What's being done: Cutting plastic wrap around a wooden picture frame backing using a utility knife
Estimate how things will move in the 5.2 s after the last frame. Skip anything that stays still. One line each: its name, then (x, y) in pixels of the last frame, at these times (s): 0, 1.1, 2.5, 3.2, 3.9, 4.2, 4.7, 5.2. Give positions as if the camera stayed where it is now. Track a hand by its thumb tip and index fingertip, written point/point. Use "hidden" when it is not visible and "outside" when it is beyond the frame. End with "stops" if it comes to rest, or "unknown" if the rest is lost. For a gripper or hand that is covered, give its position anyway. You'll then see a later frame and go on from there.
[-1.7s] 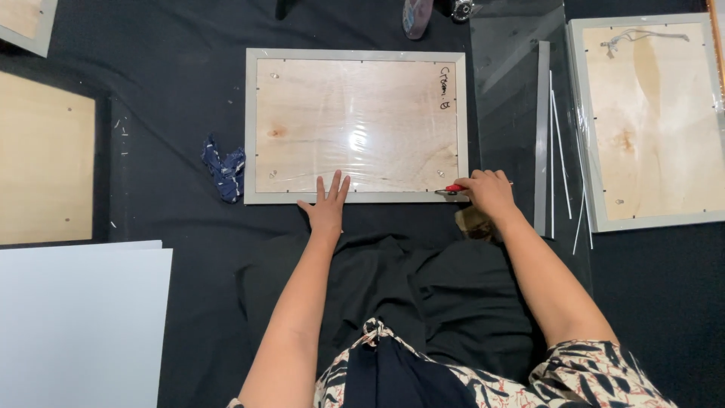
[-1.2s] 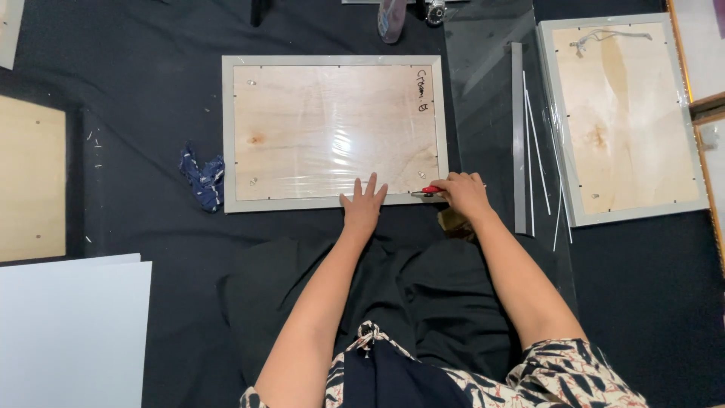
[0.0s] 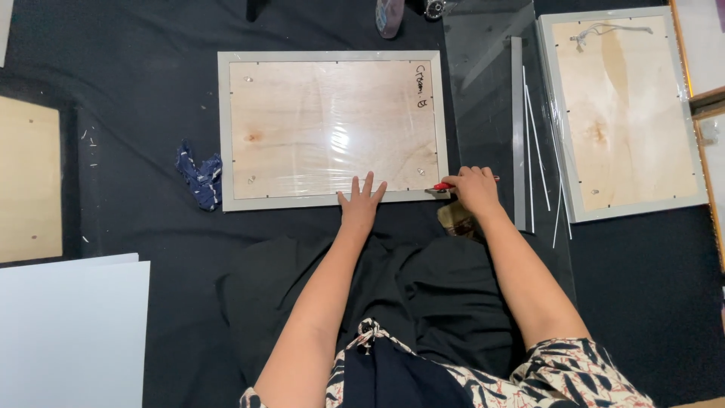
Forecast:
red utility knife: (449, 186) (463, 182) (442, 159) (392, 153) (285, 87) (278, 81) (260, 75) (260, 75)
left hand: (365, 210)/(384, 184) (364, 212)/(382, 185) (346, 192)/(341, 160) (299, 187)/(274, 168) (265, 190)/(243, 182) stops
right hand: (452, 189)/(445, 183) (464, 186)/(459, 181) (438, 160)/(441, 160) (387, 158)/(391, 153) (286, 91)/(286, 86) (280, 86)/(278, 80) (263, 80)/(258, 75) (265, 78)/(258, 72)

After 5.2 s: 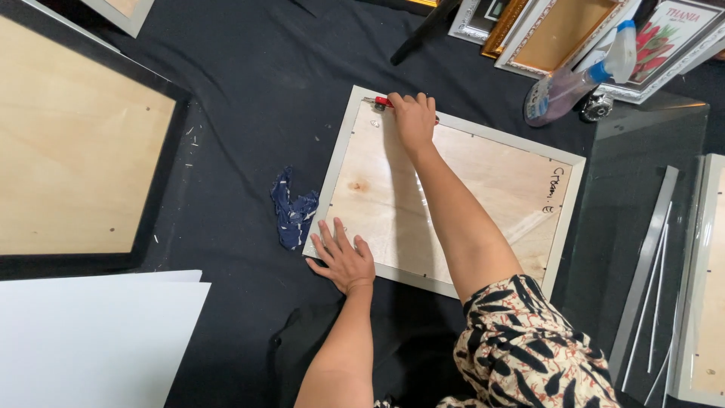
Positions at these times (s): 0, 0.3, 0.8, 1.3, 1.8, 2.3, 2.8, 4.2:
red utility knife: (390, 103) (389, 103) (392, 102) (399, 105) (399, 99) (389, 102) (412, 106) (417, 112)
right hand: (394, 109)/(389, 100) (393, 108)/(387, 98) (396, 105)/(391, 95) (403, 108)/(398, 98) (402, 100)/(397, 93) (394, 104)/(388, 97) (414, 109)/(410, 101) (421, 116)/(415, 108)

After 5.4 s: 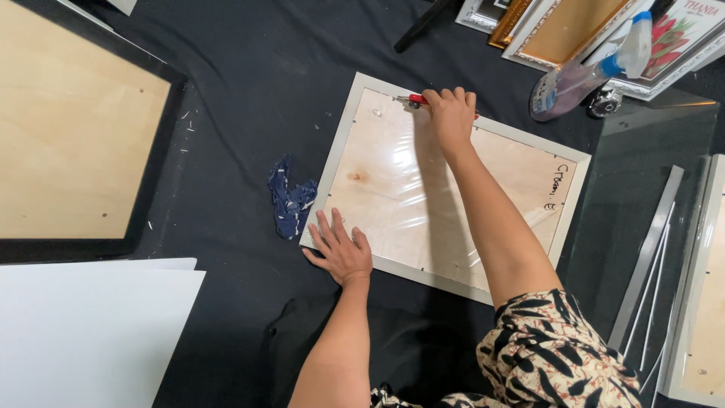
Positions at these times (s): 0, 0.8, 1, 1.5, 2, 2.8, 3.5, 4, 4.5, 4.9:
red utility knife: (425, 100) (469, 116) (471, 116) (484, 123) (491, 124) (514, 132) (509, 132) (513, 131) (512, 132) (518, 133)
right hand: (425, 104)/(423, 94) (470, 121)/(469, 111) (474, 119)/(471, 112) (486, 125)/(484, 117) (493, 127)/(490, 120) (513, 138)/(515, 127) (512, 133)/(511, 127) (513, 134)/(515, 125) (513, 137)/(514, 125) (518, 138)/(518, 128)

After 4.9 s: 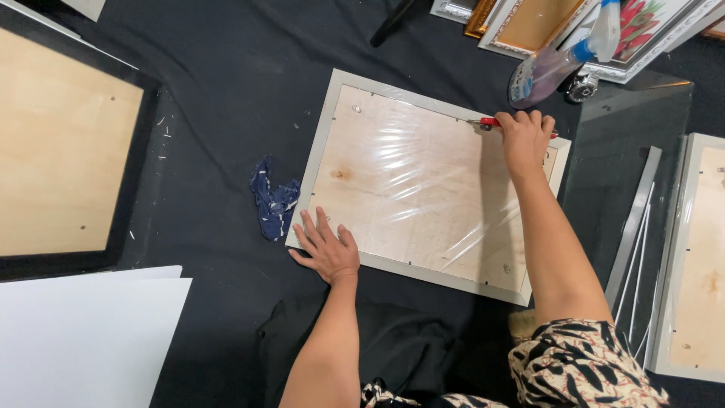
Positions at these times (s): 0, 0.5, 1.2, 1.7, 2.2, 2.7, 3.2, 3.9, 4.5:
red utility knife: (497, 122) (519, 132) (524, 134) (542, 139) (543, 138) (542, 137) (545, 138) (550, 142) (555, 142)
right hand: (497, 127)/(497, 117) (521, 133)/(520, 126) (526, 138)/(526, 128) (543, 139)/(546, 133) (544, 140)/(546, 131) (547, 138)/(545, 131) (548, 137)/(552, 135) (551, 147)/(554, 137) (566, 145)/(559, 137)

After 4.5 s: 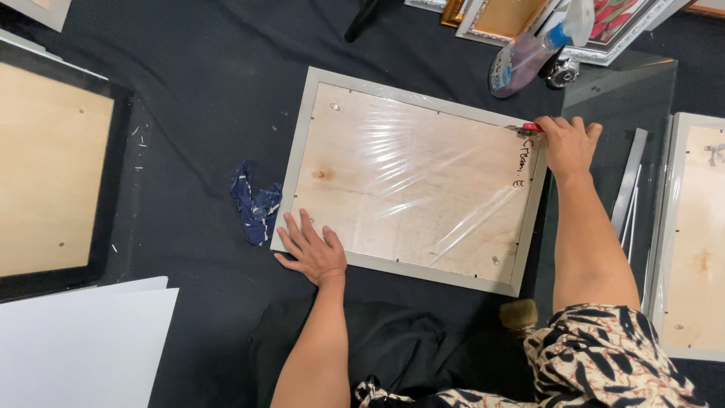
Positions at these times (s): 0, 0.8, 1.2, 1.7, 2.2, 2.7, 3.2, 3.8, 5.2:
red utility knife: (537, 128) (550, 134) (555, 133) (556, 134) (566, 135) (568, 136) (527, 221) (524, 250) (523, 235)
clear plastic wrap: (409, 181) (409, 181) (409, 181) (409, 181) (409, 181) (409, 181) (409, 181) (409, 181) (404, 166)
left hand: (326, 229)/(301, 211) (325, 229)/(300, 210) (325, 229)/(300, 210) (325, 229)/(301, 210) (325, 228)/(300, 209) (326, 228)/(301, 210) (322, 223)/(303, 207) (370, 216)/(363, 199) (382, 236)/(404, 208)
right hand: (548, 131)/(541, 123) (557, 132)/(556, 126) (558, 132)/(559, 126) (563, 134)/(560, 127) (573, 134)/(572, 129) (580, 136)/(575, 131) (535, 205)/(533, 209) (532, 236)/(523, 238) (539, 224)/(534, 223)

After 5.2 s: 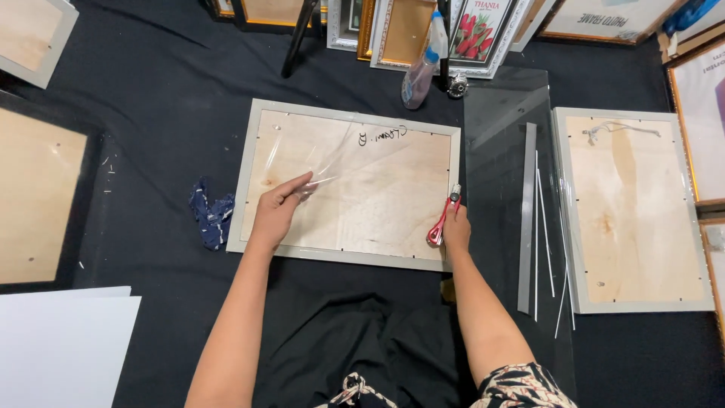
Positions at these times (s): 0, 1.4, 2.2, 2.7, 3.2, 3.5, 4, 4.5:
red utility knife: (444, 218) (447, 216) (451, 212) (435, 249) (422, 252) (436, 247) stops
clear plastic wrap: (323, 162) (190, 153) (164, 168) stops
left hand: (298, 199)/(310, 173) (146, 160)/(160, 152) (224, 191)/(200, 160) (306, 242)/(299, 220) (318, 253)/(313, 233) (340, 266)/(336, 245) (347, 267)/(350, 246) (358, 263)/(357, 242)
right hand: (451, 203)/(452, 207) (451, 200)/(456, 205) (453, 197)/(456, 199) (447, 217)/(432, 237) (427, 233)/(419, 238) (441, 237)/(444, 233) (428, 247)/(443, 249) (426, 250)/(436, 247)

